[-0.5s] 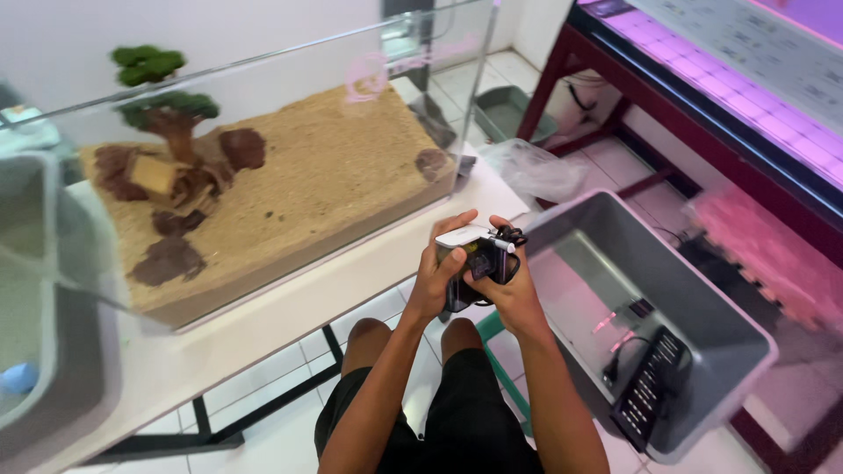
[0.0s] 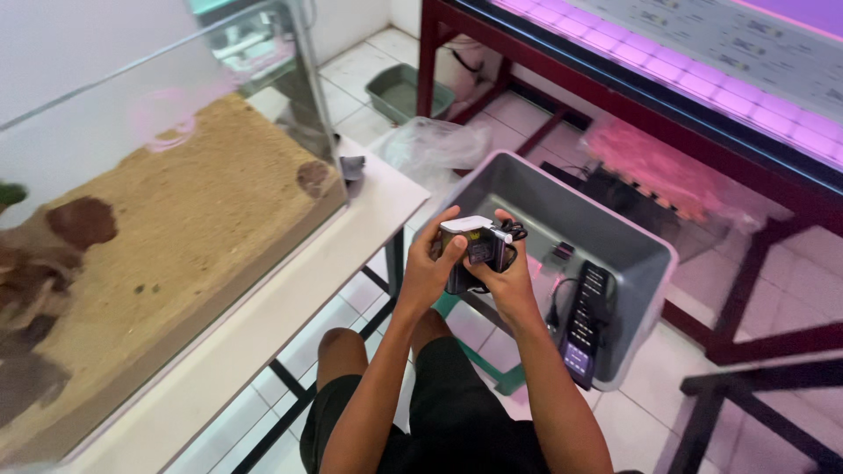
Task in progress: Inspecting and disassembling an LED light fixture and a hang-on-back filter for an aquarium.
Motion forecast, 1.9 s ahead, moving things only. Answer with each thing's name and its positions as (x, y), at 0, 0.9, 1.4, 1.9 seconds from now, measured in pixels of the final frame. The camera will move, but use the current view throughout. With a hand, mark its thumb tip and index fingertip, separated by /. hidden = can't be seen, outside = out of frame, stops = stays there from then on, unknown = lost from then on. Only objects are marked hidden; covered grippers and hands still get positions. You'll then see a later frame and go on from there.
black hang-on-back filter with cord: (474, 250) (548, 263) (534, 274) (530, 271)
left hand: (464, 236)/(457, 205) (542, 247)/(529, 238) (523, 262)/(514, 266) (522, 265)/(513, 252)
right hand: (466, 261)/(502, 216) (538, 266)/(576, 245) (536, 279)/(559, 251) (527, 272)/(556, 253)

